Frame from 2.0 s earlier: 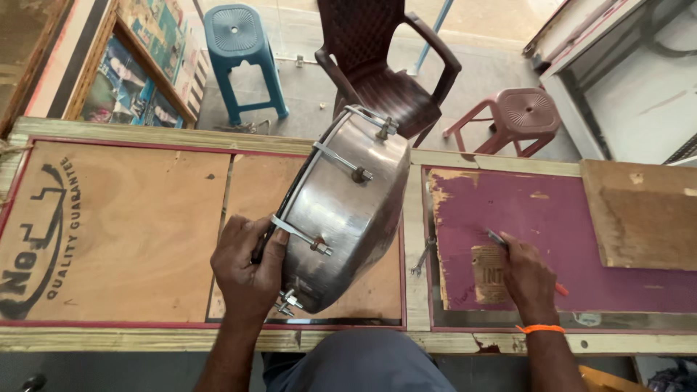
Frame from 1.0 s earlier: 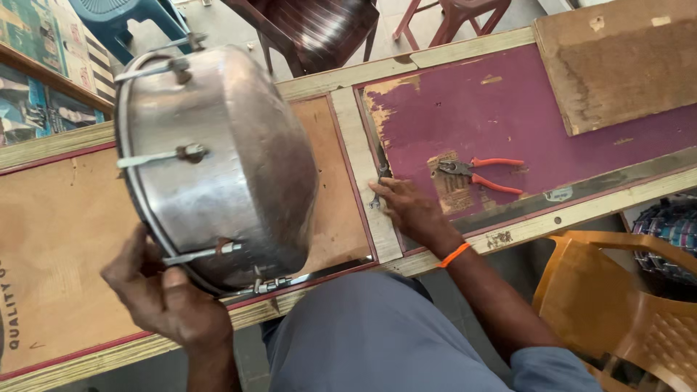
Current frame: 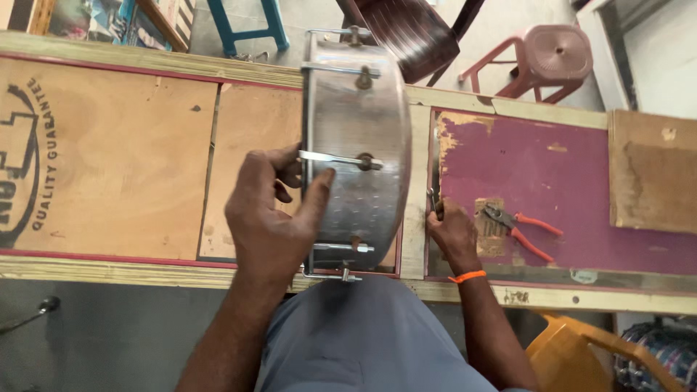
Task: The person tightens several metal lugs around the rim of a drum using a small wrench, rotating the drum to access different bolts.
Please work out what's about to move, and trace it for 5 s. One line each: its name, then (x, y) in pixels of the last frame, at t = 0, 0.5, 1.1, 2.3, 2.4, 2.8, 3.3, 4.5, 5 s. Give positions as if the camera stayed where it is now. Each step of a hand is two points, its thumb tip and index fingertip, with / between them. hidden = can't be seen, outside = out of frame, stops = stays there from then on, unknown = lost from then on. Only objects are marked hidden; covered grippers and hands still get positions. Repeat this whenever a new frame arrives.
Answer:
steel drum with tiger-print head: (354, 158) (340, 151) (334, 150) (341, 157) (338, 155) (331, 162) (325, 155) (332, 172) (325, 163)
small steel wrench: (435, 201) (472, 159) (481, 160) (410, 196) (405, 195) (454, 140) (449, 172) (388, 218) (386, 197)
left hand: (327, 173)/(297, 154) (319, 177)/(291, 159) (325, 184)/(299, 162) (324, 189)/(299, 170) (324, 188)/(301, 168) (326, 190)/(300, 163) (329, 187)/(298, 141) (326, 200)/(301, 159) (318, 190)/(292, 152)
right hand: (434, 212)/(439, 212) (485, 165)/(493, 162) (444, 157)/(453, 149) (371, 179)/(387, 159) (374, 177)/(386, 162) (429, 147)/(424, 139) (473, 165)/(492, 144) (372, 242)/(376, 251) (375, 224)/(376, 227)

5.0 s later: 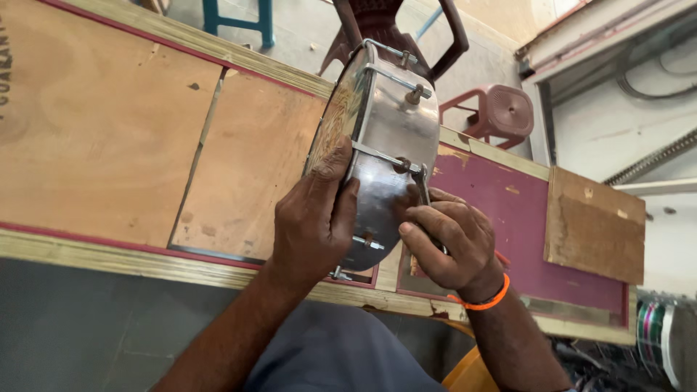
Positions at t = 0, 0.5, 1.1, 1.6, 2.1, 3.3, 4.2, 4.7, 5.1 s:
steel drum with tiger-print head: (374, 156) (347, 143) (350, 138) (358, 137) (353, 137) (363, 143) (364, 147) stops
small steel wrench: (426, 199) (489, 117) (423, 180) (460, 163) (415, 192) (467, 167) (444, 164) (423, 223) (447, 165)
left hand: (355, 179)/(348, 137) (361, 180)/(357, 135) (356, 163)/(352, 111) (353, 175)/(354, 125) (345, 177)/(346, 128) (356, 186)/(362, 136) (356, 189)/(363, 142) (358, 188)/(365, 139) (357, 188)/(369, 140)
right hand: (400, 222)/(404, 225) (514, 98)/(524, 102) (416, 204)/(422, 215) (482, 141)/(489, 144) (401, 213)/(408, 220) (486, 142)/(464, 155) (467, 127)/(457, 128) (399, 236)/(405, 239) (467, 130)/(453, 131)

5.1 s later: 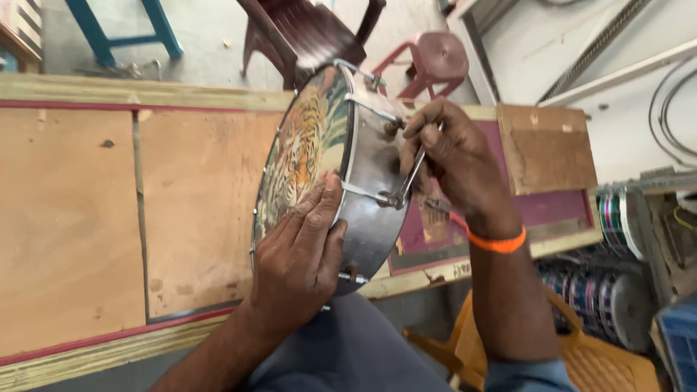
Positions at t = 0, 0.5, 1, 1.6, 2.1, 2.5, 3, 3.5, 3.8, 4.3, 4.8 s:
steel drum with tiger-print head: (338, 177) (338, 175) (334, 179) (346, 184) (346, 195) (351, 166) (341, 159) (338, 157) (339, 160) (341, 156) (346, 172)
small steel wrench: (417, 166) (415, 225) (423, 165) (410, 131) (412, 170) (407, 188) (407, 175) (409, 187) (404, 185) (412, 173) (407, 190)
left hand: (338, 220)/(335, 174) (341, 222)/(336, 178) (343, 222)/(336, 178) (321, 250)/(313, 204) (312, 271)/(308, 235) (315, 228)/(299, 188) (319, 185)/(305, 140) (317, 187)/(307, 147) (311, 186)/(303, 146) (328, 181)/(321, 142) (326, 190)/(319, 153)
right hand: (427, 127)/(413, 128) (417, 248)/(419, 246) (439, 131)/(434, 125) (382, 142)/(391, 125) (376, 171)/(399, 160) (366, 184)/(389, 170) (371, 179)/(390, 157) (367, 180)/(385, 167) (368, 181)/(386, 168) (376, 181)/(396, 161) (367, 185)/(380, 170)

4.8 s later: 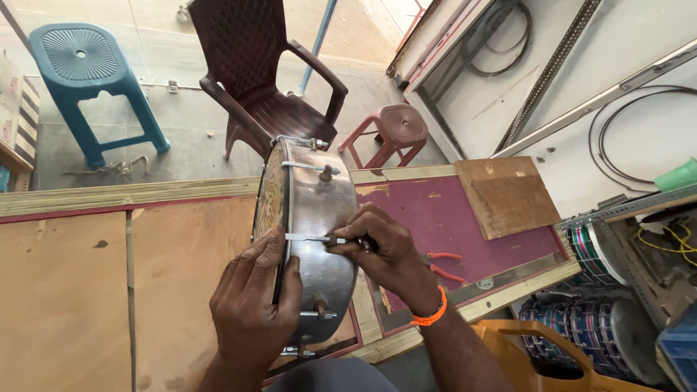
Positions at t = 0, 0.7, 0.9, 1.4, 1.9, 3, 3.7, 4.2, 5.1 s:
steel drum with tiger-print head: (307, 240) (308, 240) (309, 238) (307, 228) (295, 228) (281, 232) (282, 231) (288, 230) (291, 231)
small steel wrench: (366, 245) (362, 248) (360, 249) (393, 217) (409, 241) (399, 235) (353, 197) (353, 276) (364, 272)
left hand: (291, 259)/(277, 229) (288, 260)/(276, 230) (288, 260)/(276, 230) (286, 258)/(269, 225) (288, 259)/(272, 228) (288, 262)/(264, 245) (290, 262)/(270, 241) (292, 266)/(273, 243) (297, 266)/(277, 243)
right hand: (330, 247)/(338, 232) (328, 258)/(341, 231) (331, 247)/(342, 233) (375, 221)/(366, 209) (414, 239)/(420, 214) (414, 213)/(412, 218) (355, 164)/(349, 157) (337, 297)/(344, 304) (347, 290)/(352, 296)

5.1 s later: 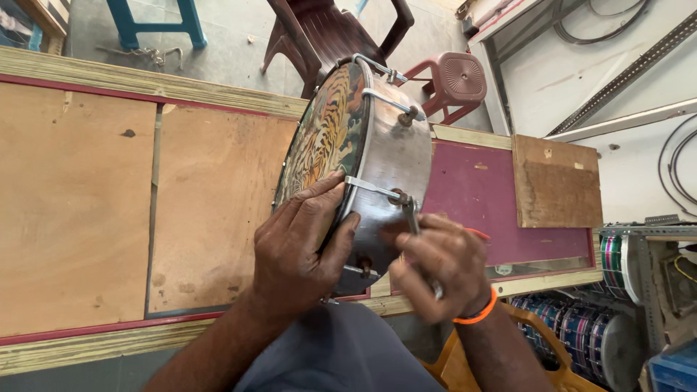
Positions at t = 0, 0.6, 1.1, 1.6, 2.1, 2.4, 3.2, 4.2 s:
small steel wrench: (419, 240) (480, 193) (418, 236) (444, 164) (423, 228) (428, 217) (438, 222) (486, 137)
left hand: (352, 215)/(339, 186) (346, 216)/(332, 189) (352, 218)/(338, 188) (353, 216)/(343, 189) (357, 219)/(347, 191) (358, 220)/(350, 193) (364, 218)/(355, 190) (330, 220)/(320, 197)
right hand: (396, 253)/(400, 261) (501, 168)/(515, 161) (399, 263)/(408, 264) (468, 122)/(461, 122) (409, 252)/(419, 256) (431, 233)/(439, 226) (431, 244)/(445, 246) (495, 98)/(489, 67)

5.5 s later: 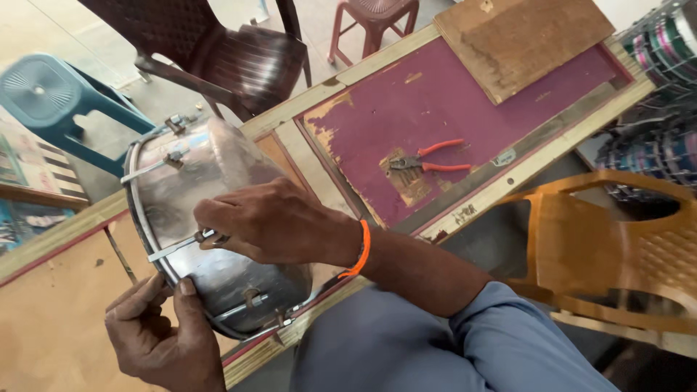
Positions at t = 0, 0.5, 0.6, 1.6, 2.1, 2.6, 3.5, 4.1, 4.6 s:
steel drum with tiger-print head: (216, 226) (210, 232) (213, 233) (242, 225) (230, 225) (213, 226) (209, 231) (206, 231) (197, 235)
small steel wrench: (216, 236) (226, 223) (246, 213) (310, 188) (358, 162) (300, 230) (253, 222) (288, 218) (264, 239)
left hand: (186, 285)/(156, 289) (177, 274)/(150, 268) (183, 274)/(156, 267) (219, 247)/(179, 225) (224, 234)/(192, 210) (220, 234)/(184, 212) (215, 251)/(179, 229) (206, 244)/(169, 221) (208, 248)/(170, 225)
right hand: (210, 254)/(215, 223) (217, 245)/(204, 212) (222, 238)/(215, 207) (296, 195)/(288, 190) (360, 150)/(361, 130) (312, 243)/(309, 241) (260, 240)/(266, 252) (293, 224)/(297, 226) (261, 265)/(267, 267)

